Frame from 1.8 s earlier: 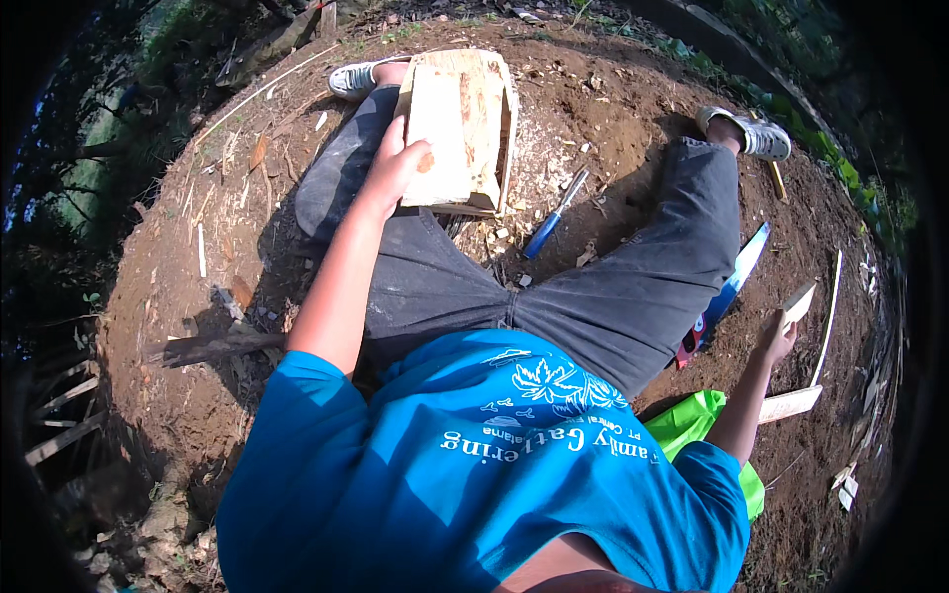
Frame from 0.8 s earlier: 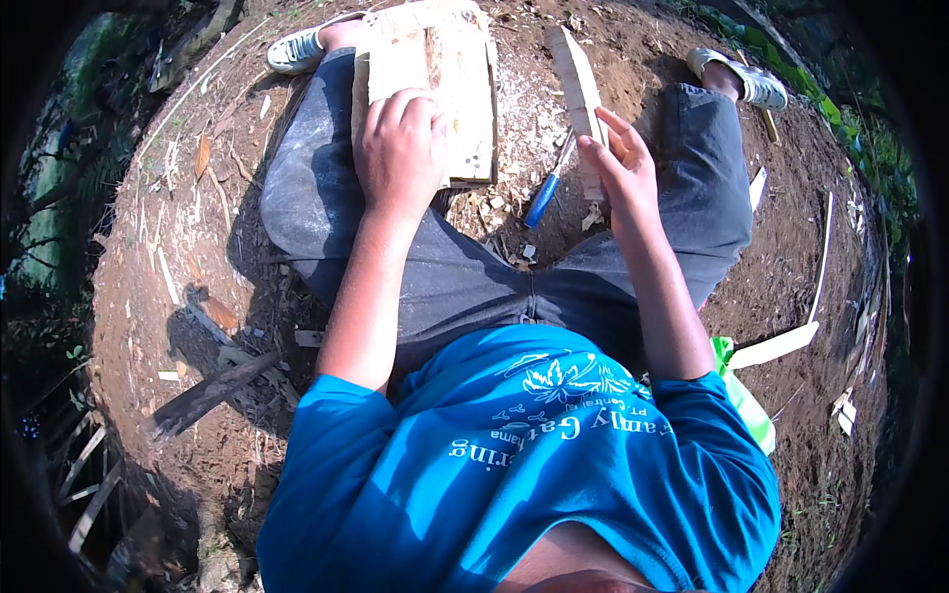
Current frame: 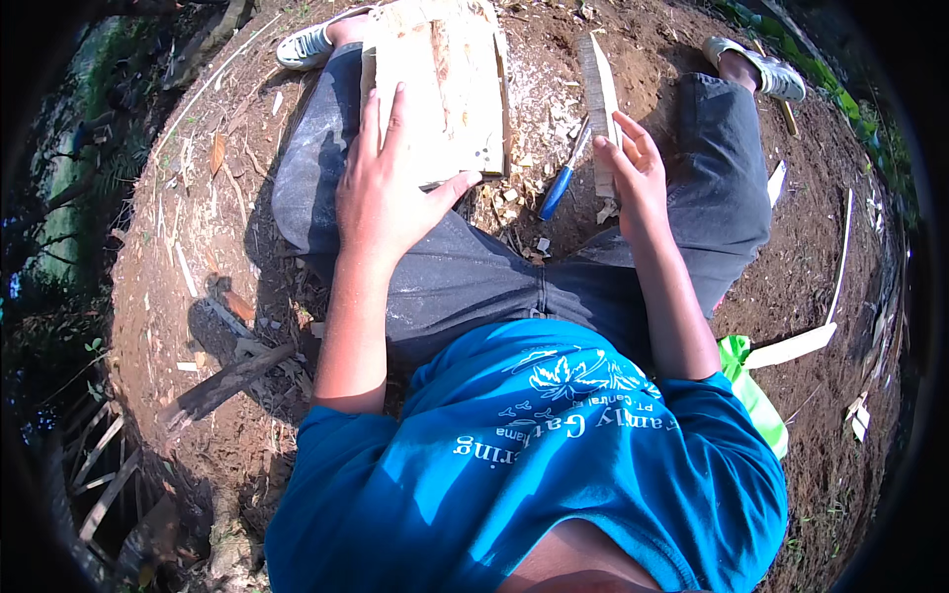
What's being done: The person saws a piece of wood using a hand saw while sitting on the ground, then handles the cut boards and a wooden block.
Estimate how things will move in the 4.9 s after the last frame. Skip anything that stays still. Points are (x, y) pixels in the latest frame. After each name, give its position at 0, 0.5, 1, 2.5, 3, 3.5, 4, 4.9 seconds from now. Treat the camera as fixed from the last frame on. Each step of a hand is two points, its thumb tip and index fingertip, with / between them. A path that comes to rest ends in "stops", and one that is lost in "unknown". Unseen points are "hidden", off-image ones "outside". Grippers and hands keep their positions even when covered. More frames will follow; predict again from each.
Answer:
pale wooden board with a knot: (411, 107) (407, 103) (399, 111) (407, 106) (398, 100) (408, 110) (411, 112) (413, 157)
pale wooden board with brown stains: (601, 110) (503, 79) (476, 86) (480, 76) (485, 82) (487, 91) (502, 95) (501, 121)
left hand: (448, 162)/(380, 87) (451, 177)/(394, 111) (437, 168)/(375, 113) (431, 129)/(403, 90) (432, 136)/(391, 107) (429, 131)/(380, 91) (399, 130)/(363, 85) (410, 159)/(416, 135)
right hand: (598, 142)/(612, 118) (489, 136)/(528, 85) (462, 139)/(483, 79) (501, 96)/(503, 88) (505, 105)/(506, 91) (506, 111)/(513, 95) (523, 109)/(517, 99) (543, 145)/(532, 117)

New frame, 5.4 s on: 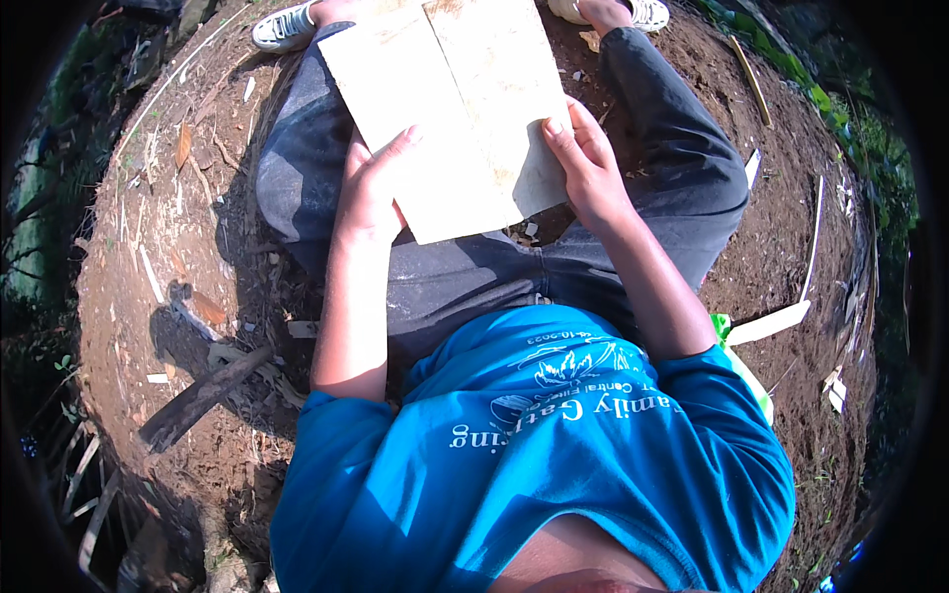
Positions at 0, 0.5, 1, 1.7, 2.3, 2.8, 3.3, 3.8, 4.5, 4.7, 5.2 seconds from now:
pale wooden board with a knot: (415, 126) (412, 113) (414, 106) (412, 106) (392, 93) (409, 77) (395, 74) (430, 83) stops
pale wooden board with brown stains: (507, 98) (501, 86) (497, 80) (488, 81) (473, 71) (487, 62) (471, 58) (471, 61) (492, 56) stops
left hand: (414, 131)/(418, 110) (407, 112)/(416, 96) (403, 101)/(420, 93) (401, 98)/(417, 89) (373, 85)/(394, 82) (391, 68)/(393, 61) (387, 79)/(368, 70) (299, 35)/(311, 36) unknown
right hand: (546, 120)/(530, 98) (538, 106)/(525, 88) (528, 97)/(523, 78) (520, 93)/(519, 79) (499, 79)/(502, 59) (505, 58)/(500, 51) (485, 63)/(492, 65) (473, 50)/(474, 64) (760, 234)/(760, 234) (756, 260)/(763, 264) (760, 312)/(770, 320)

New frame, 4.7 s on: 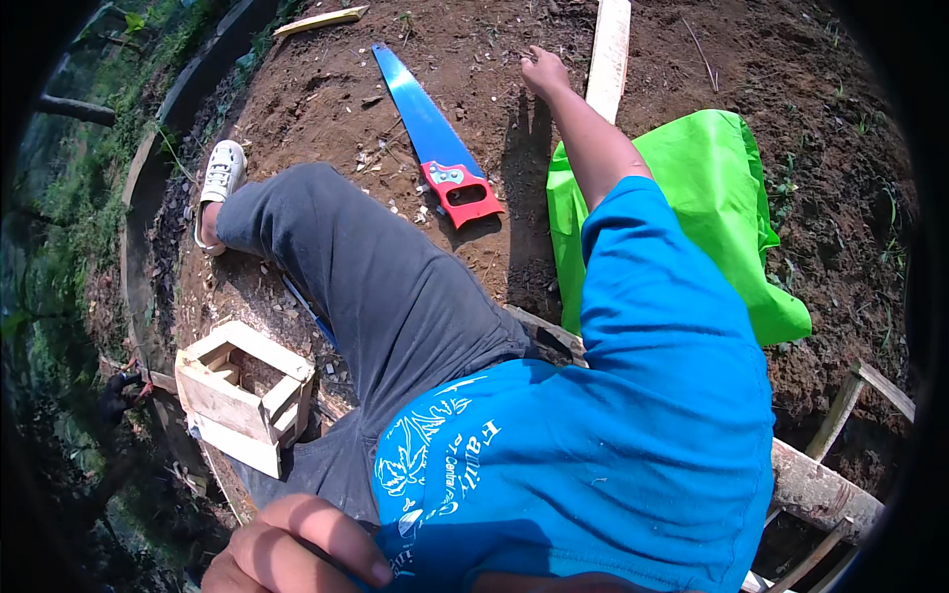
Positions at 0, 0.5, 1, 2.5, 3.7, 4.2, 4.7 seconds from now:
wide flat wooden slat: (609, 56) (628, 54) (636, 57) (618, 7) (594, 31) (594, 31) hidden
long narrow wooden batten: outside outside outside outside (501, 11) (522, 59) outside
left hand: outside (303, 369)/(295, 336) (278, 422)/(279, 404) (286, 416)/(293, 400) (292, 484)/(301, 469) (249, 475)/(248, 464) (261, 415)/(218, 425)
right hand: (515, 58)/(527, 44) (590, 63)/(607, 48) (644, 70)/(654, 69) (659, 17)/(675, 24) (496, 69)/(499, 57) (513, 94)/(535, 82) (502, 17)/(528, 5)

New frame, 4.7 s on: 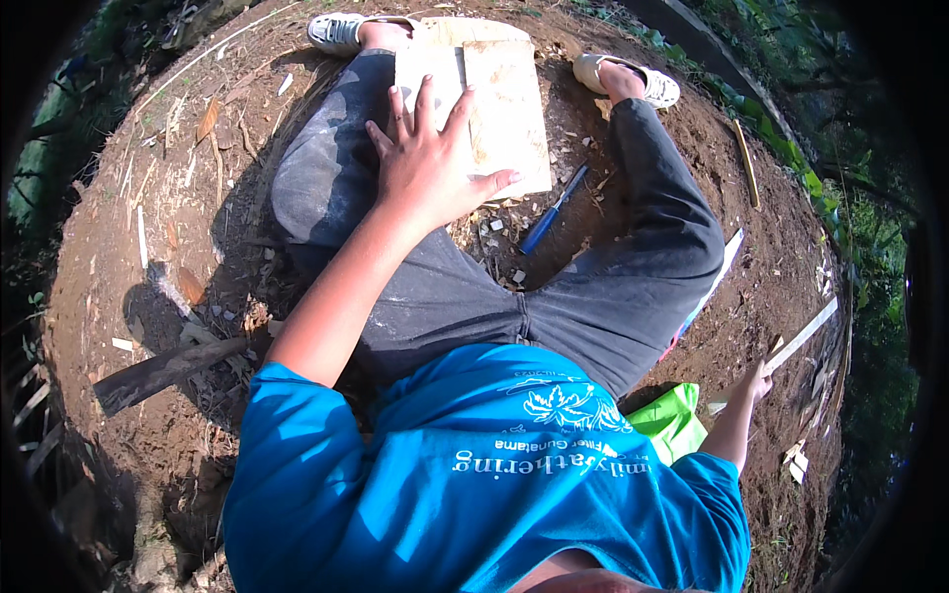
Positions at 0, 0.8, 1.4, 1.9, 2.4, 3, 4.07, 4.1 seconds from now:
long narrow wooden batten: (778, 356) (516, 59) (507, 69) (523, 56) (514, 55) (516, 53) (528, 42) (526, 42)
left hand: (505, 171)/(474, 93) (501, 159)/(485, 107) (484, 143)/(463, 89) (407, 64)/(395, 49) (386, 59)/(395, 52) (391, 60)/(391, 51) (389, 55)/(386, 41) (385, 55)/(383, 41)
right hand: (762, 332)/(767, 346) (605, 89)/(618, 71) (601, 72)/(605, 53) (621, 70)/(623, 51) (607, 69)/(606, 42) (606, 69)/(604, 40) (595, 63)/(606, 34) (594, 63)/(603, 36)

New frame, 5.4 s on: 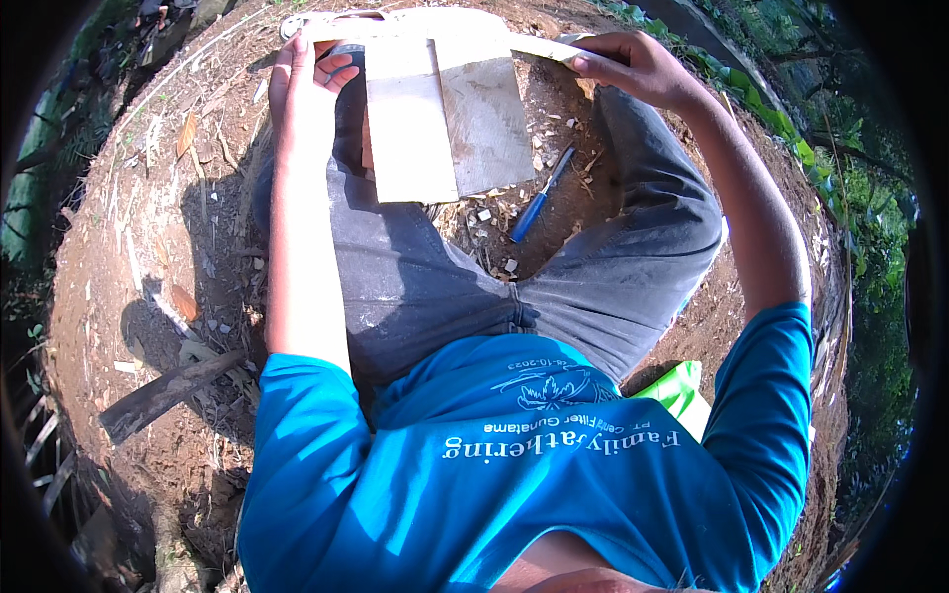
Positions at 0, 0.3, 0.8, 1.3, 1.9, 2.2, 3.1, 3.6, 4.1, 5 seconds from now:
long narrow wooden batten: (460, 30) (471, 80) (566, 101) (755, 236) (788, 76) (664, 133) (563, 26) (534, 29) (505, 22) (743, 251)
left hand: (297, 42)/(318, 29) (301, 75)/(332, 18) (335, 64)/(402, 53) (587, 235)/(594, 138) (345, 57)/(349, 14) (372, 32)/outside (366, 34)/(370, 12) (388, 43)/(383, 22) (429, 31)/(421, 11) (316, 244)/(293, 241)
right hand: (576, 67)/(572, 52) (586, 121)/(576, 93) (678, 201)/(619, 201) (752, 239)/(734, 205) (759, 166)/(775, 119) (638, 148)/(644, 96) (537, 44)/(526, 17) (538, 43)/(545, 18) (583, 38)/(580, 18) (733, 218)/(735, 228)

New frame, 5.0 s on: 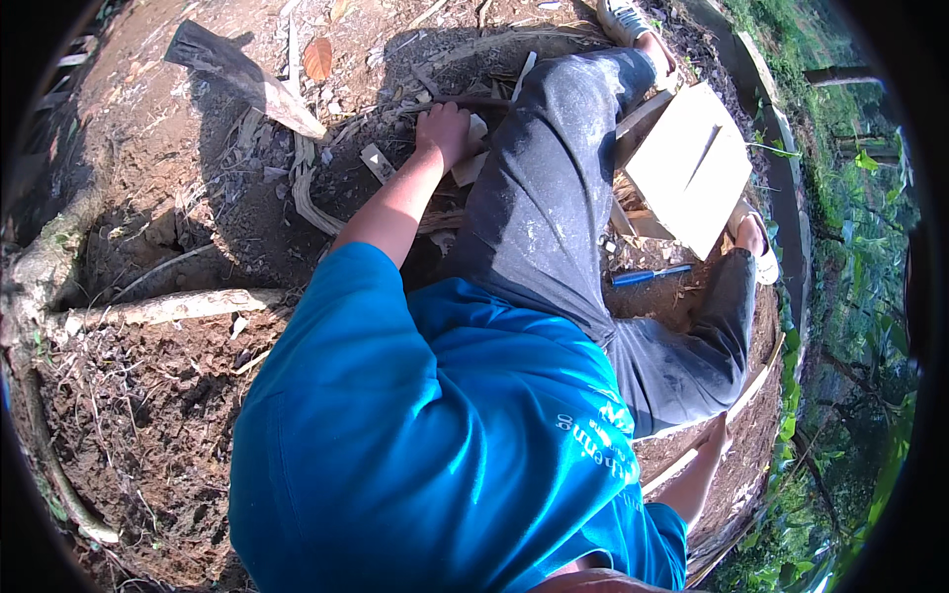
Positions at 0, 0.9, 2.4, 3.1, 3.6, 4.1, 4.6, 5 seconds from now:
long narrow wooden batten: (709, 439) (661, 434) (664, 437) (734, 407) (733, 408) (733, 409) (730, 411) (687, 413)
small wooden block: (472, 129) (431, 80) (720, 100) (707, 107) (718, 129) (713, 125) (713, 127) outside
left hand: (477, 137)/(461, 116) (456, 100)/(429, 69) (728, 103)/(728, 90) (717, 116)/(718, 103) (729, 137)/(731, 120) (719, 125)/(729, 113) (722, 129)/(732, 117) (562, 2)/outside
right hand: (723, 411)/(716, 420) (691, 383)/(684, 390) (729, 405)/(731, 393) (727, 403)/(727, 393) (726, 402)/(725, 393) (726, 403)/(726, 393) (726, 403)/(724, 393) (668, 407)/(671, 419)

